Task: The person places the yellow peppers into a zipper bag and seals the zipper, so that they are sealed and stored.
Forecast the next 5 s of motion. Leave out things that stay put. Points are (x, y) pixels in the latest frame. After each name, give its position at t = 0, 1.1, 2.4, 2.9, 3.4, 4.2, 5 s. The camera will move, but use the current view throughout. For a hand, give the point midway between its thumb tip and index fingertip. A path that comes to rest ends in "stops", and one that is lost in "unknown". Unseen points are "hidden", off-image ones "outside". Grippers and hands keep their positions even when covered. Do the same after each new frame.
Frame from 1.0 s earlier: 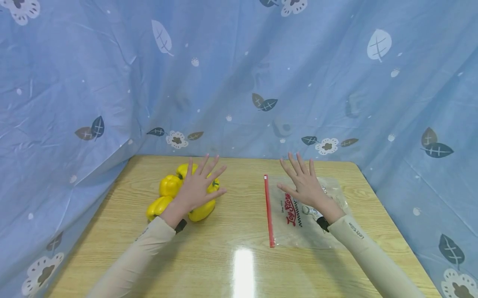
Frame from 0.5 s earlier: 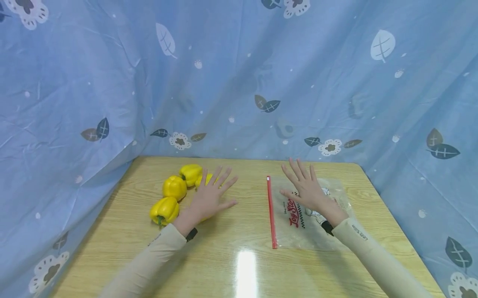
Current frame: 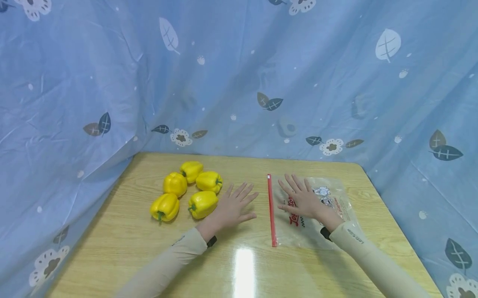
clear zipper bag with red seal: (311, 212) (311, 212) (313, 207) (314, 207) (314, 206) (314, 207) (312, 201)
left hand: (258, 205) (270, 215) unknown
right hand: (281, 195) (273, 205) (274, 202) (279, 194) (283, 194) (286, 196) (283, 192)

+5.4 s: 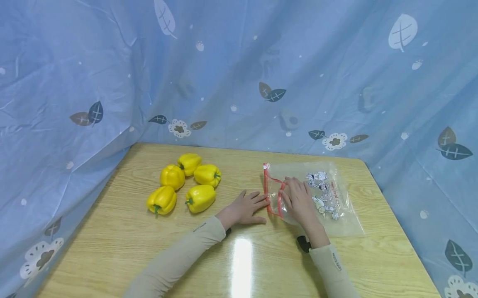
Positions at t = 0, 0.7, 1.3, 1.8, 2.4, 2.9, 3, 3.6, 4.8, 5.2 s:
left hand: (270, 212) (272, 201) (275, 200) unknown

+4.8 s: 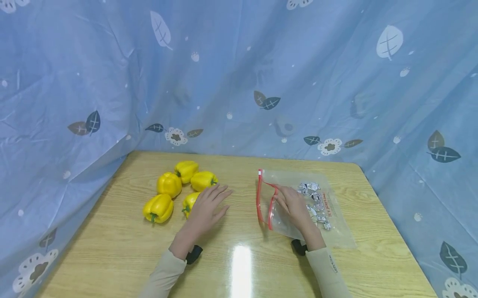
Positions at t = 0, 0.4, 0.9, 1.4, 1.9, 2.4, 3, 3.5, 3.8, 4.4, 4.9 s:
yellow bell pepper: (194, 204) (194, 204) (198, 205) (205, 206) (218, 208) (233, 206) (252, 208) (258, 211) (258, 211) (261, 210) (267, 212)
left hand: (231, 200) (212, 201) (200, 207) (207, 208) (220, 209) (236, 207) (256, 209) (262, 213) (258, 210) (257, 209) (262, 212)

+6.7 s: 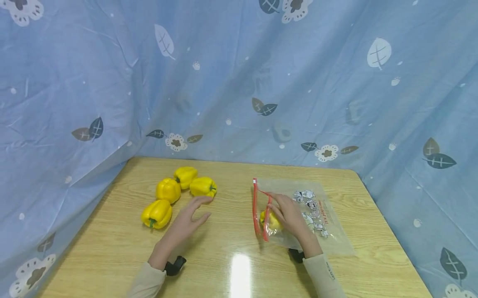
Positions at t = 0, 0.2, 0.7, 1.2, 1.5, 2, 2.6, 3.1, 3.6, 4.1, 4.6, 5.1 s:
yellow bell pepper: (157, 214) (157, 214) (157, 214) (158, 214) (158, 214) (162, 214) (183, 212) (208, 211) (229, 216) (243, 217) (253, 218) (261, 220)
left hand: (212, 207) (197, 206) (170, 208) (160, 216) (159, 217) (161, 217) (182, 214) (209, 214) (231, 219) (245, 221) (255, 222) (262, 221)

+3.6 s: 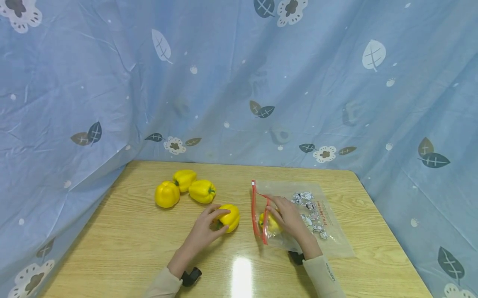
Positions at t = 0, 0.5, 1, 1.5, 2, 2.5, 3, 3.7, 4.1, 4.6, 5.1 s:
yellow bell pepper: (228, 218) (242, 219) (252, 219) (260, 221) (267, 221) stops
left hand: (230, 221) (244, 223) (254, 223) (261, 223) (266, 220) (266, 220) (253, 215) (217, 196) (196, 189) (175, 188) (169, 190)

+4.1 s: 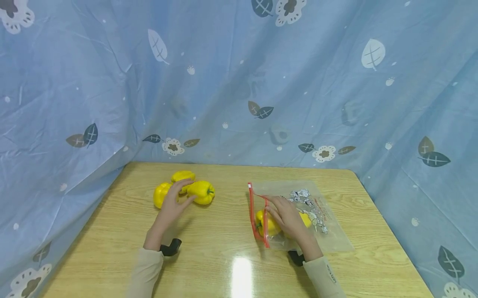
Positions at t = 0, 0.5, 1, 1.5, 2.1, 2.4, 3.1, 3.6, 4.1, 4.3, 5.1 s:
yellow bell pepper: (164, 195) (164, 195) (166, 197) (167, 197) (173, 204) (181, 208) (204, 211) (220, 211) (239, 210) (244, 209) (252, 208)
left hand: (195, 190) (174, 190) (167, 192) (167, 192) (171, 199) (181, 203) (203, 208) (218, 206) (238, 205) (242, 204) (250, 205)

